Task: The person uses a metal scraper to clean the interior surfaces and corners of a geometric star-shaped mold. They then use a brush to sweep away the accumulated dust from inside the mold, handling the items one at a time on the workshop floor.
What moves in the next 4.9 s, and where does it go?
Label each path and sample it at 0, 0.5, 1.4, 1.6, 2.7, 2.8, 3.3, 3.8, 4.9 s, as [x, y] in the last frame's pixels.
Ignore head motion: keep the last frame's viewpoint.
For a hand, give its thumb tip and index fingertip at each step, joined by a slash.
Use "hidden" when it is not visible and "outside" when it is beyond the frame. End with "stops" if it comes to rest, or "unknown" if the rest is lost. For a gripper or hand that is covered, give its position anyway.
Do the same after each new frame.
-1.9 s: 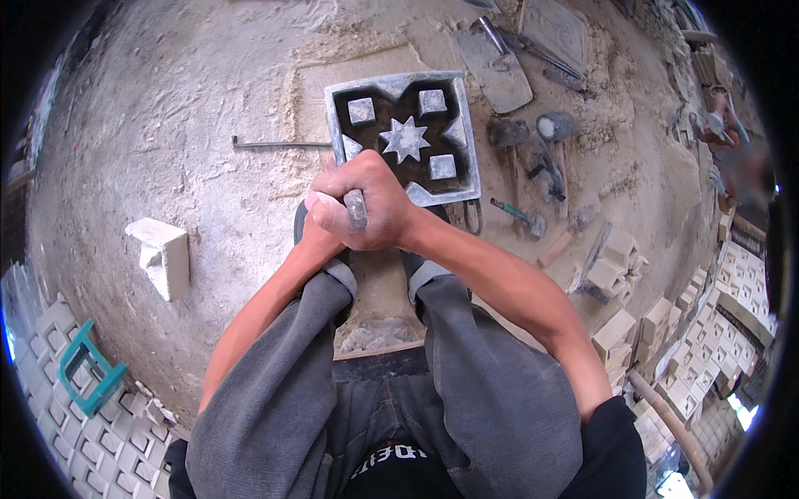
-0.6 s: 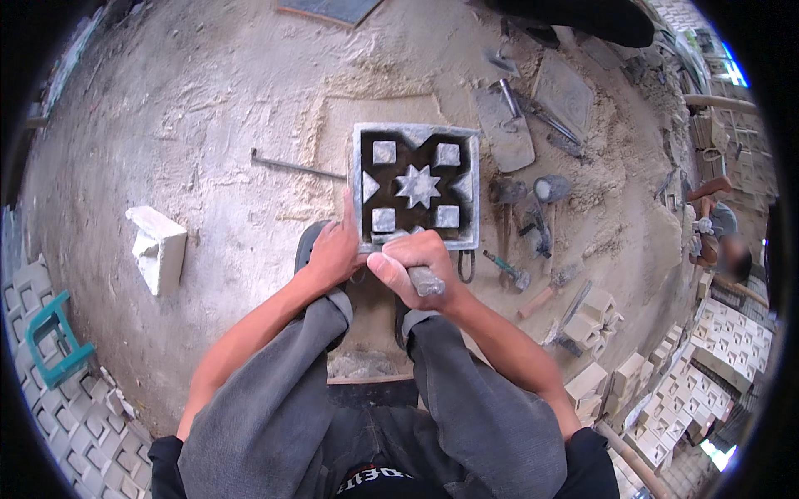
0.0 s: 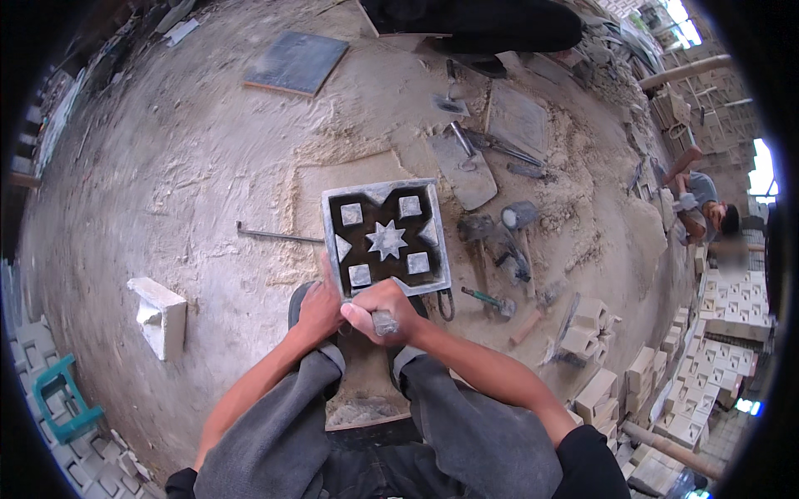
metal tamping tool with flat head: [377, 317] [431, 289] [369, 258] [382, 270] [431, 272] [440, 280] [455, 297] [451, 279] [443, 268]
right hand: [344, 307]/[367, 321] [430, 288]/[451, 309] [343, 249]/[364, 266] [359, 258]/[380, 279] [423, 254]/[434, 280] [440, 258]/[450, 285] [436, 294]/[462, 300] [441, 271]/[461, 287] [446, 238]/[447, 272]

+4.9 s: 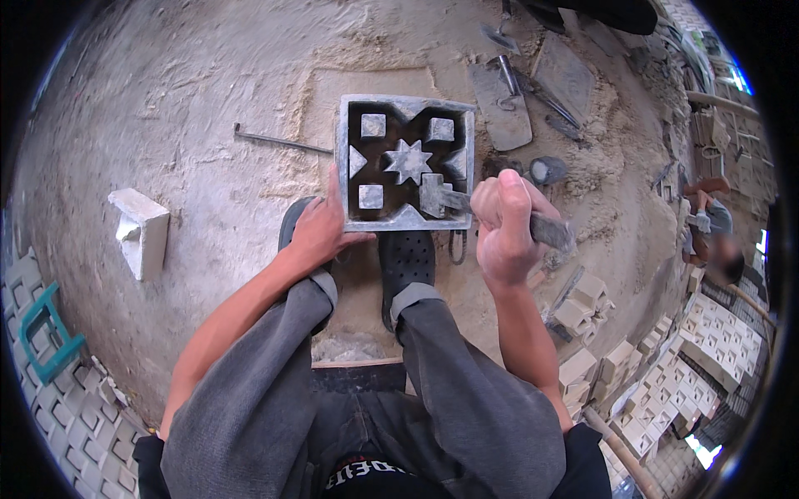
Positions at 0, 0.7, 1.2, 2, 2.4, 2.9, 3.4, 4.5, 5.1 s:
metal tamping tool with flat head: [489, 211] [460, 207] [466, 206] [472, 229] [461, 227] [446, 217] [468, 218] [433, 198] [456, 199]
right hand: [503, 176]/[491, 216] [464, 180]/[465, 211] [464, 180]/[469, 211] [468, 204]/[473, 235] [454, 207]/[458, 228] [431, 197]/[441, 217] [450, 191]/[461, 215] [409, 187]/[427, 206] [430, 167]/[432, 200]

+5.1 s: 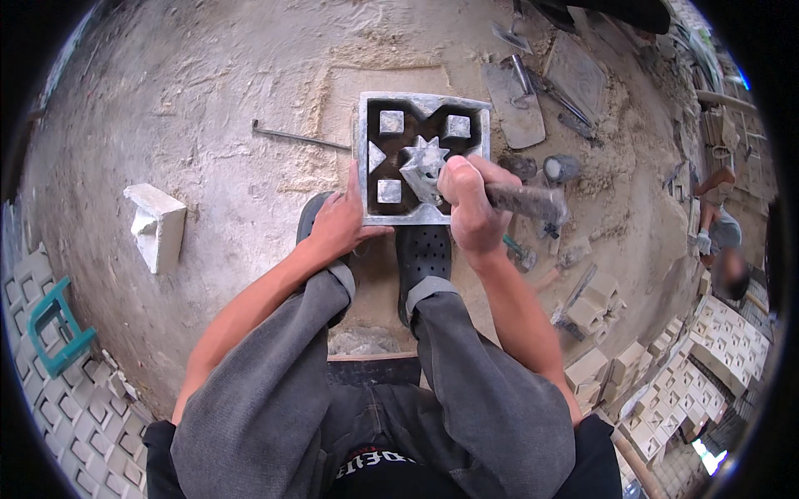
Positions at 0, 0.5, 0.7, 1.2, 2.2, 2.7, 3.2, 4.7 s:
metal tamping tool with flat head: [474, 192] [449, 196] [460, 178] [458, 173] [453, 164] [388, 163] [374, 153] [389, 142]
left hand: [391, 232]/[349, 161] [394, 232]/[350, 162] [393, 232]/[349, 163] [394, 232]/[350, 164] [392, 234]/[349, 166] [418, 183]/[406, 133] [378, 111]/[369, 158] [416, 109]/[387, 151]
right hand: [450, 161]/[451, 193] [446, 162]/[441, 190] [444, 145]/[444, 179] [437, 142]/[437, 176] [428, 126]/[428, 167] [388, 183]/[403, 148] [444, 164]/[488, 143] [458, 161]/[491, 144]

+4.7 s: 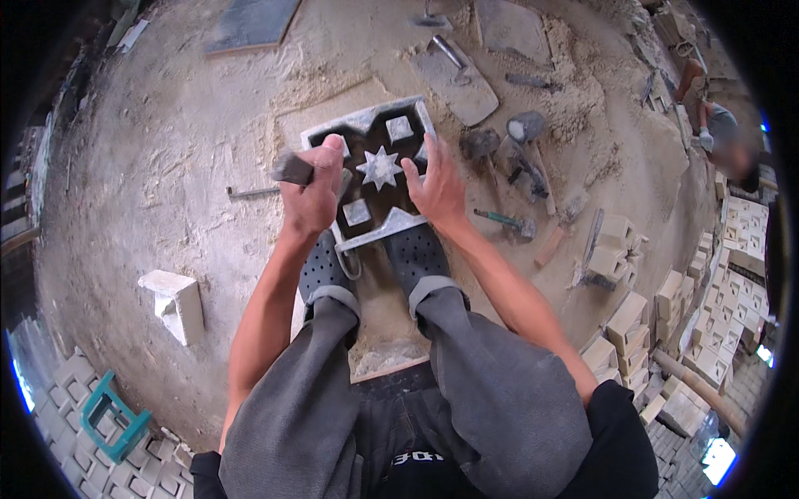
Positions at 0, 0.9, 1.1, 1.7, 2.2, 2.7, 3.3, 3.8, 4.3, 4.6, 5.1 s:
metal tamping tool with flat head: [316, 177] [312, 182] [317, 178] [316, 185] [266, 160] [318, 142] [302, 144] [316, 150] [305, 136] [310, 136] [316, 141]
left hand: [327, 138]/[319, 185] [325, 148]/[322, 191] [327, 141]/[323, 185] [331, 151]/[324, 193] [256, 107]/[267, 165] [341, 98]/[317, 143] [316, 97]/[316, 141] [322, 114]/[323, 154] [313, 89]/[316, 137] [318, 90]/[318, 131] [327, 98]/[330, 145]

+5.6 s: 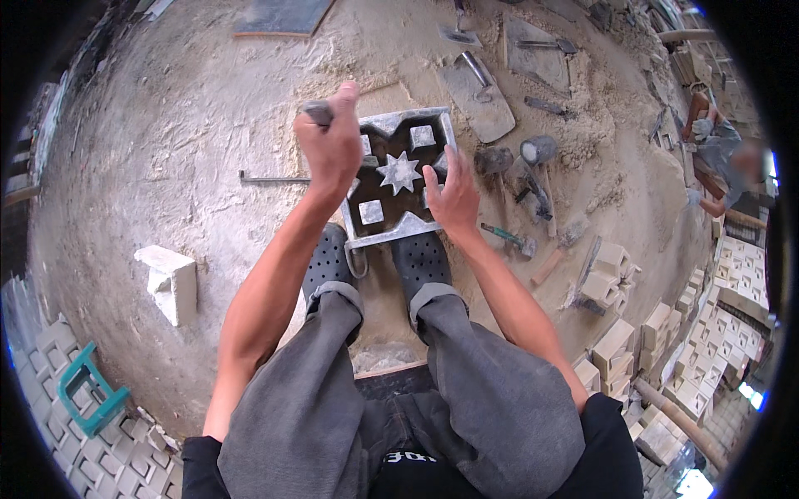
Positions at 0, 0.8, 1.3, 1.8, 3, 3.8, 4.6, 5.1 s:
metal tamping tool with flat head: [336, 135] [358, 160] [359, 157] [367, 176] [356, 186] [346, 161] [348, 171] [356, 190]
left hand: [349, 85]/[349, 128] [374, 121]/[372, 161] [382, 120]/[372, 159] [382, 141]/[370, 177] [376, 155]/[361, 190] [364, 123]/[345, 166] [358, 136]/[352, 175] [376, 158]/[359, 194]

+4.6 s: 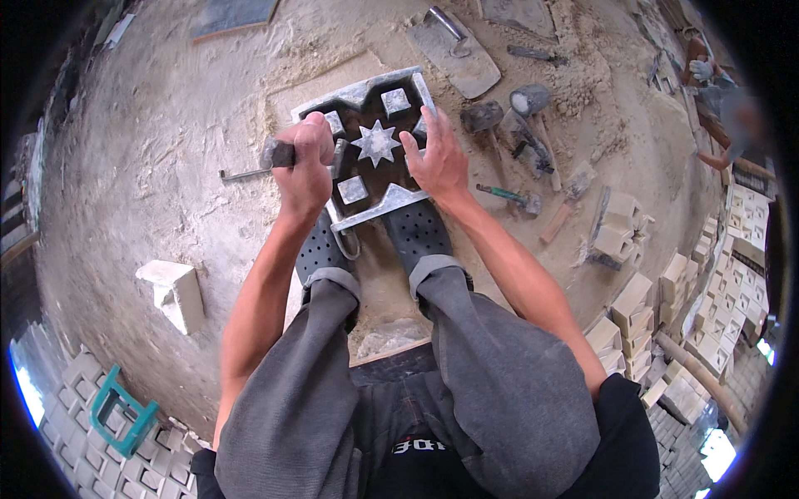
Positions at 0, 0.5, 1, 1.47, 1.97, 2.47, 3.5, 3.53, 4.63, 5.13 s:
metal tamping tool with flat head: [307, 156] [319, 175] [303, 154] [308, 163] [283, 48] [322, 62] [305, 74] [313, 68] [375, 92] [375, 80]
left hand: [309, 118]/[313, 159] [333, 137]/[324, 178] [305, 118]/[301, 159] [315, 124]/[311, 168] outside [275, 73]/[257, 49] [388, 214]/[309, 166] [388, 216]/[308, 168] [383, 202]/[325, 136] [378, 205]/[318, 138]
right hand: [405, 136]/[427, 108] [407, 136]/[430, 107] [407, 137]/[429, 109] [419, 126]/[443, 104] [288, 108]/[282, 89] [283, 56]/[310, 83] [285, 51]/[311, 72] [286, 41]/[312, 64] [343, 71]/[371, 96] [338, 67]/[367, 89]

